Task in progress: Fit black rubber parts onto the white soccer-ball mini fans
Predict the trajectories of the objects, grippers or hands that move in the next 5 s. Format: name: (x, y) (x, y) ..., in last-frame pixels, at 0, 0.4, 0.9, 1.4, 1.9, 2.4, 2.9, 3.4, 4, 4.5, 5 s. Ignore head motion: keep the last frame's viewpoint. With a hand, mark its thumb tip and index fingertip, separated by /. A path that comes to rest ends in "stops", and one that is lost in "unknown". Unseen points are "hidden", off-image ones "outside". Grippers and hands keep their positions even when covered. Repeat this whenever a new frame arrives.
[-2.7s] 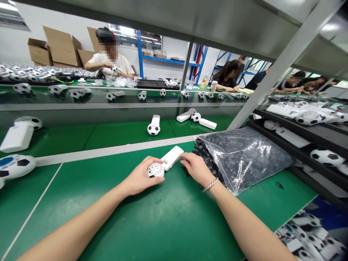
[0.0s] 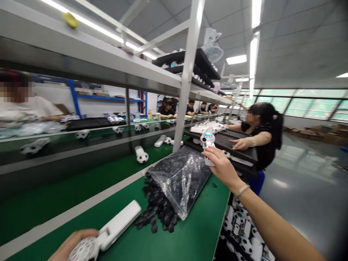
white soccer-ball mini fan: hidden outside outside outside outside (31, 247) (35, 226) (39, 207) stops
soccer-ball mini fan with blue display: (208, 147) (134, 202) (117, 207) (121, 202) (121, 202) (121, 202) (128, 191) outside outside outside outside
right hand: (213, 162)/(203, 154) (145, 219)/(125, 223) (129, 231)/(101, 234) outside outside (143, 207)/(145, 197) (148, 204)/(148, 201) (136, 206)/(131, 204) (124, 222)/(122, 223) (114, 236)/(112, 237) (112, 234)/(112, 230)

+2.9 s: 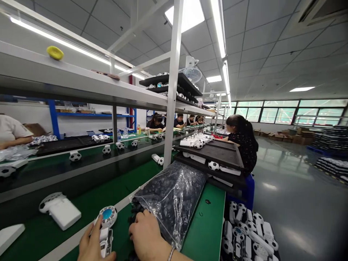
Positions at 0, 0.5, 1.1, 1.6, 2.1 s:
soccer-ball mini fan with blue display: (105, 232) outside outside outside outside
left hand: (106, 249)/(101, 218) outside outside/(85, 257) outside/(83, 260) outside
right hand: (133, 244)/(133, 239) (115, 253)/(109, 250) outside outside outside

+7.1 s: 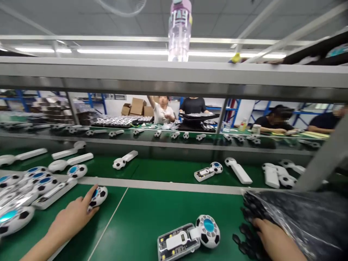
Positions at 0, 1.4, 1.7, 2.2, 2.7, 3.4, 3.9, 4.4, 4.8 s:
soccer-ball mini fan with blue display: (190, 238) (193, 232) (186, 231) (185, 228) (187, 229) (187, 230) (187, 221) (189, 223) (188, 220)
soccer-ball mini fan with blue display: (87, 210) (100, 207) stops
left hand: (95, 200)/(94, 185) (207, 245)/(205, 210) (199, 241)/(201, 208) (198, 242)/(197, 213) (208, 243)/(203, 211) (207, 245)/(204, 214) (189, 225)/(210, 215) (194, 245)/(212, 219) (213, 259)/(210, 220)
right hand: (263, 230)/(252, 228) (225, 237)/(221, 234) (225, 232)/(222, 232) (225, 228)/(223, 228) (212, 241)/(213, 239) (243, 225)/(246, 224) (241, 220)/(240, 227) (235, 223)/(227, 224) (223, 235)/(217, 234)

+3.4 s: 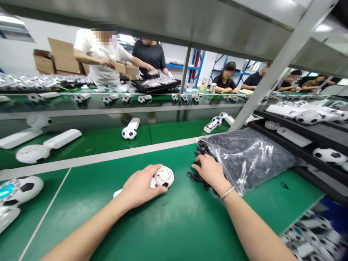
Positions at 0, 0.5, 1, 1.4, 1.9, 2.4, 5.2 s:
soccer-ball mini fan with blue display: (153, 182) (152, 176) (154, 177) (153, 175) (151, 176) (156, 176) hidden
white soccer-ball mini fan: (48, 146) (48, 146) (48, 146) (48, 146) (48, 146) (48, 146) (80, 140)
left hand: (165, 190)/(164, 168) (149, 182)/(168, 167) (155, 193)/(169, 170) (170, 197)/(169, 170) (170, 197)/(169, 171) (170, 196)/(171, 172) (90, 143)/(83, 134)
right hand: (194, 165)/(197, 163) (193, 162)/(193, 166) (188, 166)/(183, 168) (178, 178)/(173, 179) (171, 192)/(172, 192) (169, 188)/(167, 172) unknown

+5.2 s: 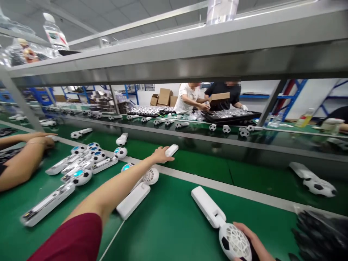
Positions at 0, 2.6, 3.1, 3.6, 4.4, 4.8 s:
soccer-ball mini fan with blue display: hidden hidden hidden (221, 221) (233, 221) (238, 226)
white soccer-ball mini fan: (167, 153) (128, 182) stops
white soccer-ball mini fan: (122, 138) (122, 138) (158, 140) (163, 206) (166, 210) (166, 210)
left hand: (171, 157)/(168, 149) (141, 141)/(138, 137) (159, 153)/(160, 148) (150, 234)/(164, 227) outside/(245, 231) outside/(249, 239)

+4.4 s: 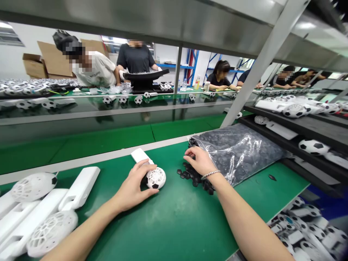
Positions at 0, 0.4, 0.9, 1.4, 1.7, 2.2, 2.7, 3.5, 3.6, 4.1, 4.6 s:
soccer-ball mini fan with blue display: (150, 168) (152, 170) (155, 171) (154, 171) (154, 171) (155, 172) (159, 170) (159, 172) (160, 172) (160, 171) (155, 180)
left hand: (157, 189)/(158, 170) (159, 190)/(159, 173) (156, 190)/(160, 171) (161, 193)/(160, 170) (159, 190)/(160, 170) (160, 188)/(160, 170) (159, 188)/(157, 169) (155, 189)/(157, 170) (157, 189)/(157, 170) (156, 187)/(157, 172) (148, 210)/(145, 175)
right hand: (185, 157)/(186, 156) (179, 175)/(179, 172) (175, 174)/(174, 174) (161, 190)/(155, 192) (159, 187)/(159, 179) (167, 173)/(167, 167) (184, 165)/(184, 163) (162, 184)/(158, 185) (161, 183)/(157, 184) (158, 182)/(160, 182) (165, 186)/(156, 167)

